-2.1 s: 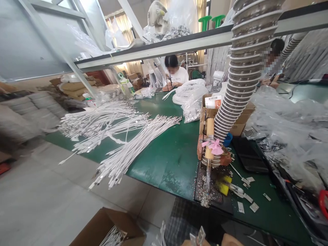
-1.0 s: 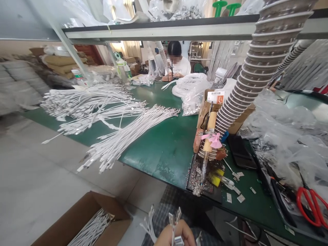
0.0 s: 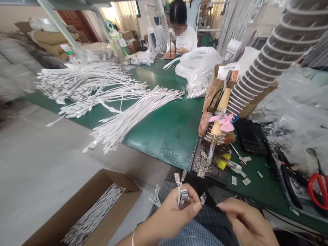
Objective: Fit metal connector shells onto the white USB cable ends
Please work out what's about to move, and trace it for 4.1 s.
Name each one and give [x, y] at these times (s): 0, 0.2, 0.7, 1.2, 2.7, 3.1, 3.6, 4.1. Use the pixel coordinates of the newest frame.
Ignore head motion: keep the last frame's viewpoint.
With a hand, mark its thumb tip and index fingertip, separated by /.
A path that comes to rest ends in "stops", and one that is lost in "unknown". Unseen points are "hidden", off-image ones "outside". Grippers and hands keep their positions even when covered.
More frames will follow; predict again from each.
bunch of white USB cables with metal connectors: [182, 191] [185, 192] [186, 188] [189, 183] [190, 175] stops
left hand: [203, 205]/[195, 207] [205, 204]/[198, 206] [205, 194]/[201, 200] [202, 184]/[202, 191] [202, 176]/[202, 183] [202, 176]/[202, 183] [200, 177]/[201, 185] [202, 174]/[202, 182]

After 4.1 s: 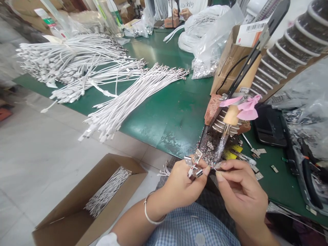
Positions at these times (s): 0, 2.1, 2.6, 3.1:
bunch of white USB cables with metal connectors: [194, 168] hidden hidden [188, 202]

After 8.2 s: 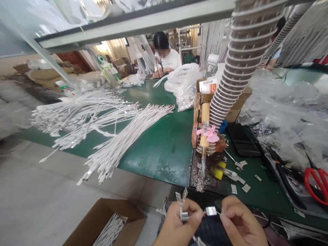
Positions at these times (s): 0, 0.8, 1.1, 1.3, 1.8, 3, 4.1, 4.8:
bunch of white USB cables with metal connectors: [183, 210] [185, 198] [185, 196] [185, 194] [184, 190] [184, 190] [185, 194] [185, 194]
left hand: [202, 212]/[200, 222] [201, 195]/[202, 203] [204, 194]/[202, 203] [205, 193]/[202, 201] [203, 188]/[200, 197] [202, 187]/[200, 195] [202, 190]/[203, 198] [202, 191]/[202, 197]
right hand: [225, 213]/[226, 224] [216, 204]/[215, 207] [215, 200]/[215, 205] [215, 199]/[217, 207] [215, 196]/[216, 204] [213, 194]/[214, 202] [212, 195]/[213, 201] [212, 194]/[213, 200]

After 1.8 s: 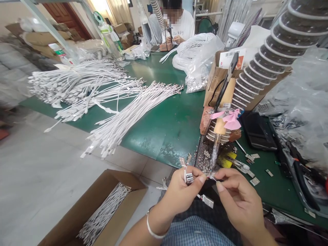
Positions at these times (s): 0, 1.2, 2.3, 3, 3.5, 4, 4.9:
bunch of white USB cables with metal connectors: [187, 175] [187, 174] [188, 178] [188, 179] [188, 183] [188, 193] [189, 196]
left hand: [208, 176]/[203, 183] [207, 174]/[203, 181] [207, 178]/[206, 184] [207, 178]/[206, 184] [205, 182]/[204, 190] [208, 196]/[208, 205] [207, 197]/[207, 207]
right hand: [220, 185]/[221, 193] [218, 182]/[219, 191] [217, 184]/[218, 190] [217, 183]/[218, 189] [217, 191]/[217, 195] [221, 192]/[216, 193] [219, 197]/[214, 199]

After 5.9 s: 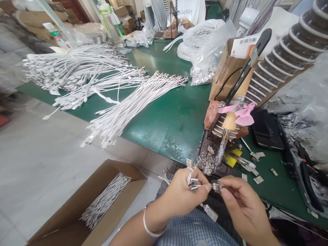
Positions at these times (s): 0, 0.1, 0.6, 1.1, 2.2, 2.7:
bunch of white USB cables with metal connectors: [192, 180] [191, 176] [193, 167] [192, 167] [193, 169] [194, 174]
left hand: [209, 191]/[205, 192] [209, 188]/[205, 189] [211, 176]/[206, 178] [213, 174]/[208, 176] [212, 175]/[208, 178] [211, 180]/[206, 183]
right hand: [226, 189]/[221, 186] [235, 187]/[230, 185] [222, 182]/[222, 184] [221, 180]/[221, 184] [221, 180]/[220, 182] [220, 185]/[218, 188]

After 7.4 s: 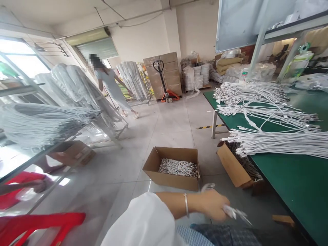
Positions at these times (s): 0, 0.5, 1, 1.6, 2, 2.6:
bunch of white USB cables with metal connectors: [233, 213] outside outside outside outside outside

